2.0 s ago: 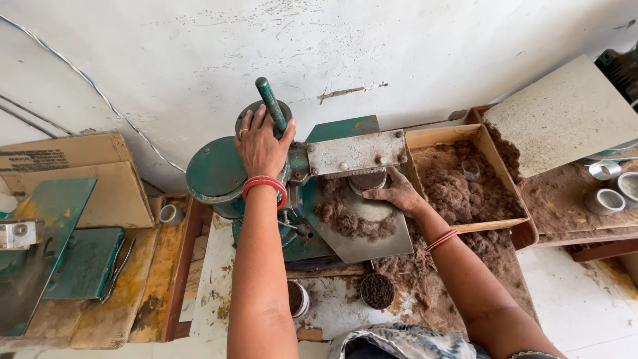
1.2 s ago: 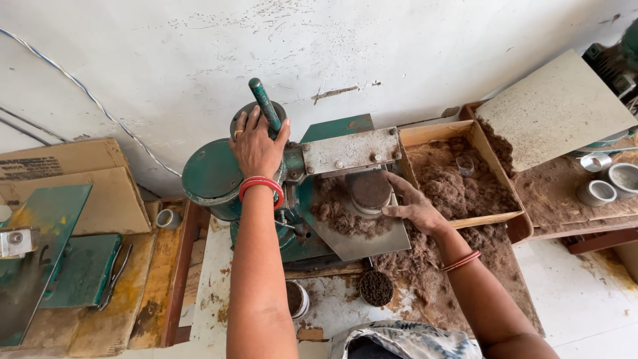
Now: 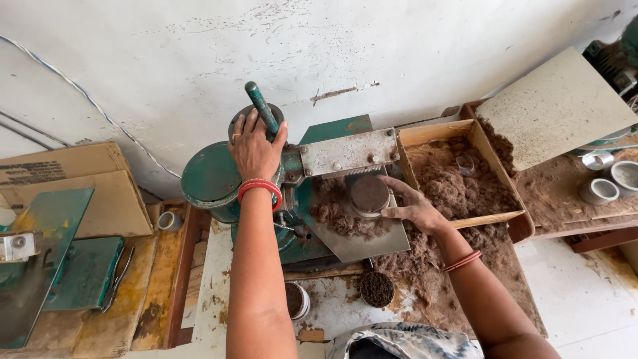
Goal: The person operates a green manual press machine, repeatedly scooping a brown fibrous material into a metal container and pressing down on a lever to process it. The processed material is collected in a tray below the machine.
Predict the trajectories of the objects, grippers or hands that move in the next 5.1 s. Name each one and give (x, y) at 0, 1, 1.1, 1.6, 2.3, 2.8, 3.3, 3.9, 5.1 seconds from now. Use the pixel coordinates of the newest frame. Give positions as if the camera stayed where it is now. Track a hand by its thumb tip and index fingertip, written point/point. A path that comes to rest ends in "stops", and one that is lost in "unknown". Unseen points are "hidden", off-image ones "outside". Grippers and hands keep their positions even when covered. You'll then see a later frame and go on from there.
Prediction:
round white container of trimmed brown fibre: (369, 196) (371, 188) (407, 198) (368, 312) (354, 296) (331, 296) stops
round white container of brown fibre: (376, 289) (376, 289) (376, 289) (376, 289) (376, 289) (371, 277) (292, 246) (348, 224) (372, 182)
right hand: (381, 218)/(383, 175) (372, 209)/(381, 170) (397, 219)/(415, 183) (365, 334)/(373, 293) (348, 318)/(367, 278) (380, 289)/(375, 260) (323, 243)/(318, 214) (367, 237)/(394, 184) (362, 200)/(386, 168)

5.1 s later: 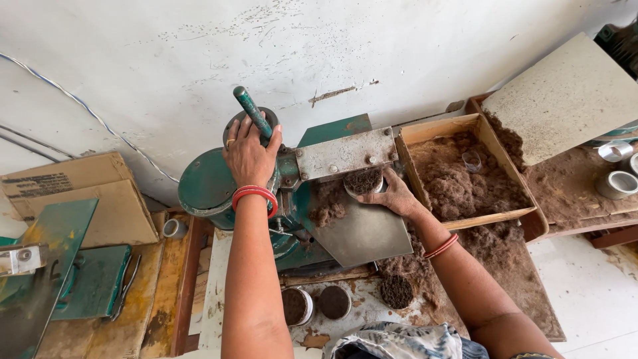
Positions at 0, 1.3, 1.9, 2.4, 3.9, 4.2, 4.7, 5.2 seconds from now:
round white container of brown fibre: (364, 182) (364, 189) (365, 178) (369, 201) (368, 200) (367, 194) (362, 184) (362, 189)
right hand: (361, 199)/(386, 165) (364, 207)/(385, 168) (363, 186)/(369, 169) (379, 215)/(381, 179) (384, 213)/(380, 179) (366, 214)/(377, 174) (359, 195)/(367, 167) (359, 206)/(363, 176)

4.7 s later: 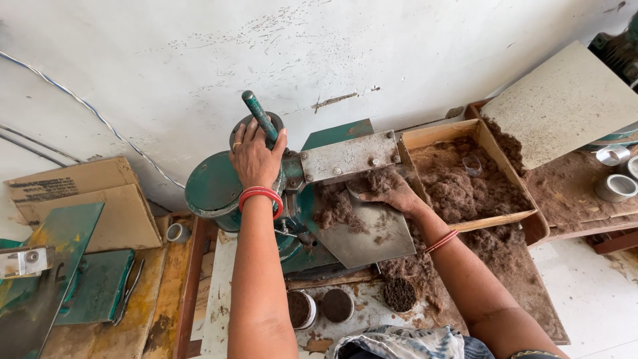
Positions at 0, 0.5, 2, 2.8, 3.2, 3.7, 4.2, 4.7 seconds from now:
round white container of brown fibre: (366, 186) (366, 191) (368, 189) (367, 189) (369, 181) (379, 205) (376, 202) (369, 193)
right hand: (363, 197)/(371, 170) (363, 208)/(366, 179) (368, 206)/(377, 170) (363, 202)/(373, 169) (364, 187)/(365, 166) (426, 207)/(428, 176) (375, 230)/(382, 185) (368, 212)/(381, 175)

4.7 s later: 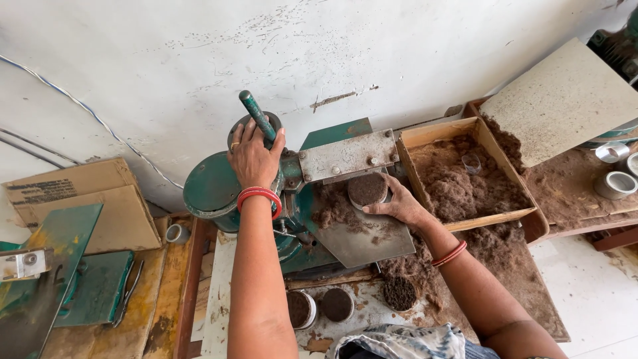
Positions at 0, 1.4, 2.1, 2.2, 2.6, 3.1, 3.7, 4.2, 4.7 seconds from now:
round white container of brown fibre: (368, 190) (369, 196) (364, 178) (364, 176) (370, 197) (364, 187) (363, 177) (368, 194) (365, 182)
right hand: (367, 209)/(380, 173) (370, 219)/(373, 177) (365, 182)/(367, 164) (363, 179)/(363, 163) (377, 218)/(381, 179) (366, 201)/(377, 170) (363, 184)/(366, 164) (369, 215)/(374, 177) (366, 191)/(376, 166)

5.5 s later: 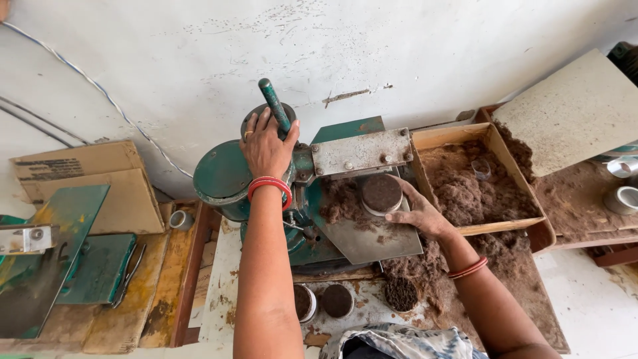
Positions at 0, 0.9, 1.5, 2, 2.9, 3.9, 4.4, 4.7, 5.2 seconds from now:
round white container of brown fibre: (381, 195) (373, 173) (377, 191) (372, 178) (376, 192) (373, 179) (375, 189) (371, 181) (372, 176)
right hand: (384, 219)/(388, 178) (372, 177)/(376, 159) (378, 215)/(384, 175) (373, 187)/(376, 168) (376, 212)/(382, 174) (375, 189)/(385, 164) (375, 209)/(383, 172) (371, 194)/(377, 167) (374, 184)/(379, 161)

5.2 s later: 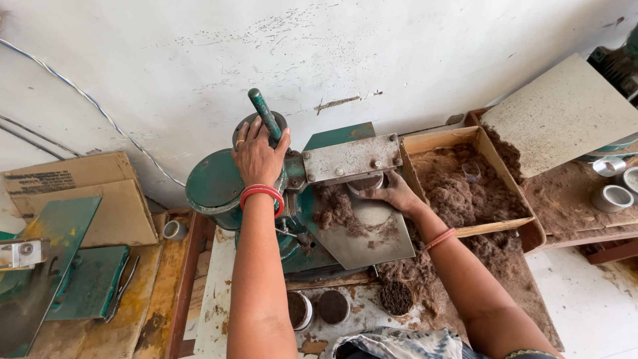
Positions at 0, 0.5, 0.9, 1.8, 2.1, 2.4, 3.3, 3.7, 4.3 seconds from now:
round white container of brown fibre: (365, 183) (368, 200) (364, 189) (370, 201) (365, 191) (364, 186) (369, 196) (365, 186) (373, 204)
right hand: (367, 192)/(372, 169) (369, 220)/(375, 183) (365, 201)/(369, 175) (373, 224)/(377, 182) (366, 206)/(371, 175) (366, 195)/(369, 173) (369, 217)/(373, 181) (367, 196)/(371, 173) (380, 223)/(380, 185)

